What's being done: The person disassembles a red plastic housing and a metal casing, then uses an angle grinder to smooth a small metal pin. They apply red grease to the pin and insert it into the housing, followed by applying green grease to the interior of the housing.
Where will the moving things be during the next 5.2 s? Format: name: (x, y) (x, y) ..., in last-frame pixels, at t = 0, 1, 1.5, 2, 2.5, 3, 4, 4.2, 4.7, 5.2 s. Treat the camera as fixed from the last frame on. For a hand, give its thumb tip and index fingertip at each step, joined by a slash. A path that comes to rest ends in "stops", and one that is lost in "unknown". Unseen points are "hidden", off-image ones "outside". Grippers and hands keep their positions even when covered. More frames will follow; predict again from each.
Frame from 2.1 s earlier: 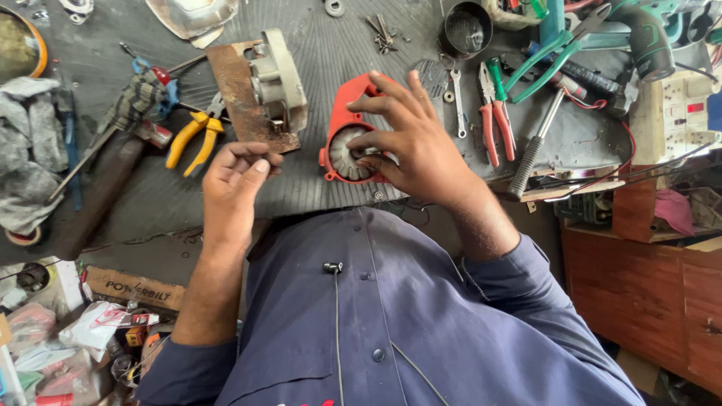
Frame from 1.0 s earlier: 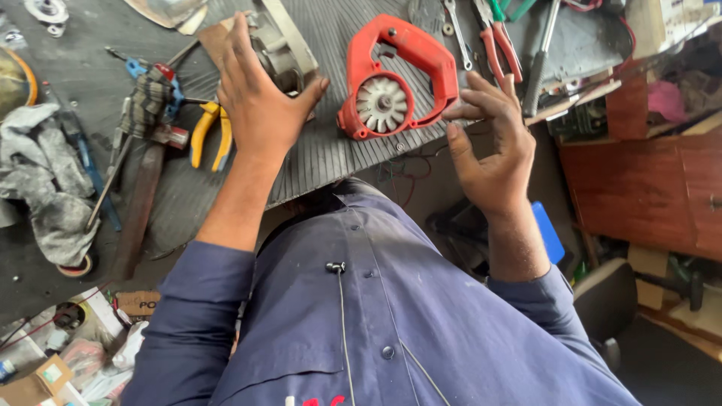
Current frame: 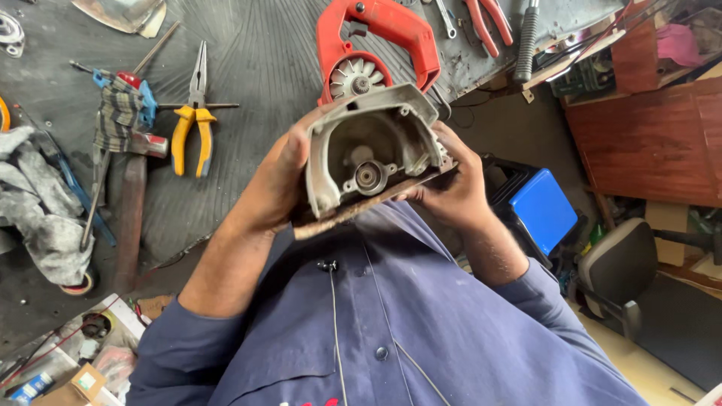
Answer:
grey metal casing with rusty base plate: (370, 156) (371, 74) (369, 75) (372, 65) (373, 68) (364, 76) (366, 65) (365, 72) stops
red plastic motor housing with handle: (372, 51) (372, 51) (372, 51) (372, 51) (372, 51) (370, 5) (365, 29) stops
left hand: (292, 135)/(362, 103) (323, 79)/(315, 41) (322, 89)/(303, 50) (337, 47)/(324, 48) (335, 42)/(320, 27) (327, 58)/(317, 23) (332, 80)/(294, 25) (375, 132)/(319, 39) stops
right hand: (393, 199)/(410, 128) (401, 125)/(420, 69) (410, 126)/(433, 51) (399, 116)/(369, 8) (396, 117)/(357, 11) (403, 54)/outside (417, 93)/outside (409, 140)/(396, 15) (408, 126)/(397, 33) (408, 125)/(396, 29)

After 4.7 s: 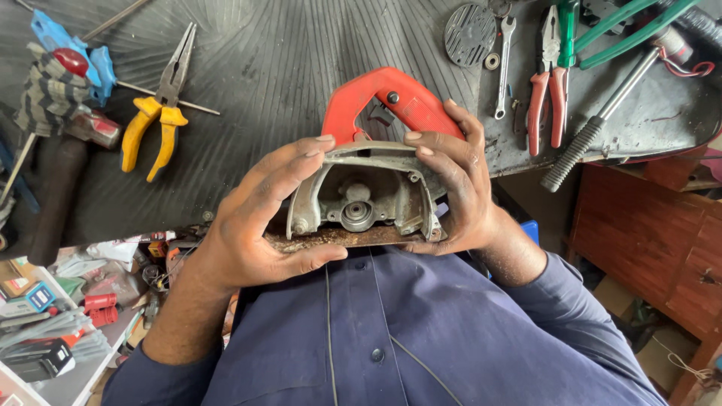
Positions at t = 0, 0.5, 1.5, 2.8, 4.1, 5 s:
grey metal casing with rusty base plate: (361, 194) (362, 193) (373, 206) (360, 193) (345, 203) (355, 174)
red plastic motor housing with handle: (389, 107) (389, 107) (389, 107) (400, 112) (372, 119) (406, 118)
left hand: (344, 252)/(318, 155) (348, 253)/(320, 151) (340, 227)/(360, 146) (327, 197)/(325, 118) (328, 181)/(319, 128) (308, 177)/(305, 103)
right hand: (393, 244)/(423, 150) (394, 242)/(423, 147) (419, 213)/(448, 106) (407, 198)/(435, 93) (364, 206)/(319, 152) (487, 108)/(414, 76)

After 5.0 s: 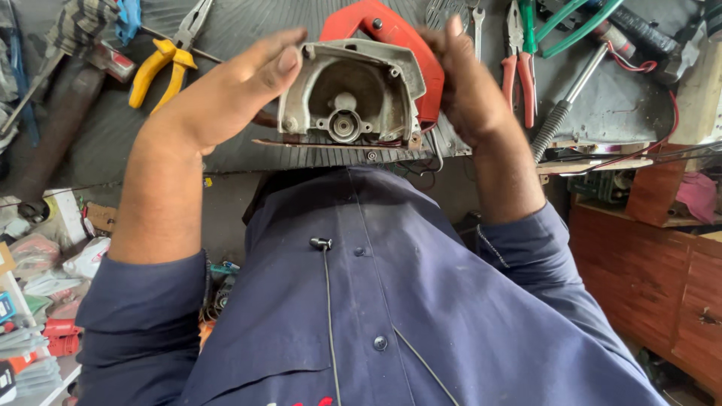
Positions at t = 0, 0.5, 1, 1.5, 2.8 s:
grey metal casing with rusty base plate: (344, 96) (337, 123) (358, 131) (365, 102) (314, 86)
red plastic motor housing with handle: (389, 39) (383, 57) (369, 62) (353, 77) (364, 110)
left hand: (301, 76)/(303, 36) (286, 96)/(315, 53) (308, 155)/(335, 52) (304, 126)/(320, 127) (295, 82)/(290, 33)
right hand: (457, 24)/(399, 30) (395, 148)/(407, 29) (404, 154)/(426, 62) (391, 135)/(373, 150) (399, 140)/(430, 123)

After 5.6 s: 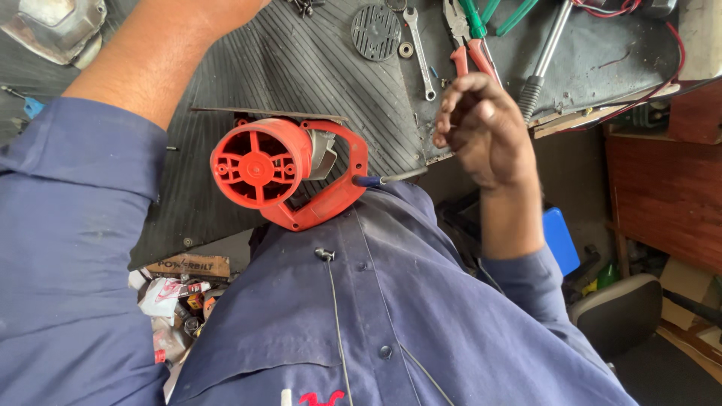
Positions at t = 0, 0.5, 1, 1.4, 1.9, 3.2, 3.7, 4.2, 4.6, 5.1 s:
bunch of long metal screws: hidden hidden (300, 42) (345, 245) (332, 228) (226, 244) (218, 262) (218, 286) (218, 262) (187, 245)
right hand: (492, 108)/(462, 90) (378, 32)/(385, 12) (372, 113)/(378, 89) (353, 257)/(347, 227) (341, 231)/(339, 214) (299, 197)/(304, 203) (293, 201)/(284, 192) (231, 322)/(225, 282) (247, 274)/(247, 263) (236, 285)/(242, 278)

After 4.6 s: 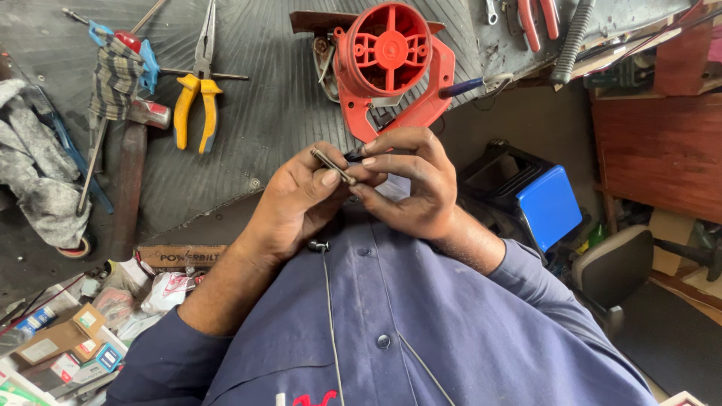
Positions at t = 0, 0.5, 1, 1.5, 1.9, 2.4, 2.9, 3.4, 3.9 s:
bunch of long metal screws: (333, 167) (305, 147) (348, 189) (355, 180) (361, 188) (329, 173) (388, 184) (565, 208) (671, 213)
left hand: (329, 175)/(340, 167) (316, 150)/(325, 140) (354, 185)/(351, 168) (356, 186)/(354, 155) (357, 204)/(366, 169) (333, 184)/(340, 158) (393, 195)/(394, 158) (561, 212)/(567, 199) (670, 218)/(663, 212)
right hand: (354, 183)/(370, 159) (359, 184)/(372, 170) (356, 196)/(369, 177) (359, 186)/(370, 174) (356, 205)/(394, 189) (371, 113)/(379, 105) (406, 173)/(411, 153) (567, 220)/(575, 209) (671, 218)/(682, 210)

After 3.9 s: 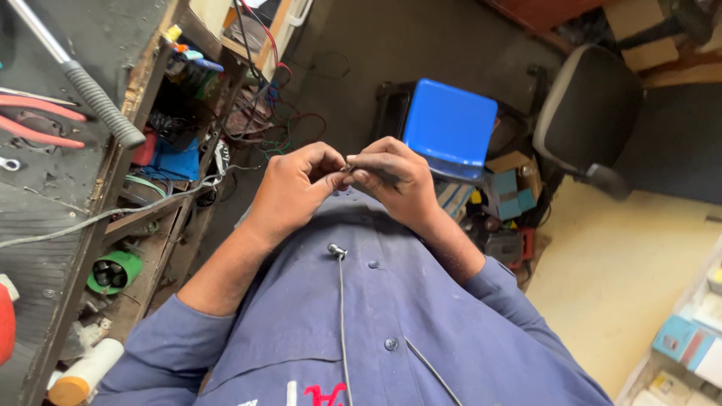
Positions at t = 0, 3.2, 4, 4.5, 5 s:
green angle grinder: hidden outside (105, 64) (83, 33) (80, 53)
left hand: (349, 176)/(345, 171) outside (158, 43)/(56, 90) (143, 37)/(68, 58) (142, 62)/(64, 74)
right hand: (354, 173)/(352, 158) outside outside unknown

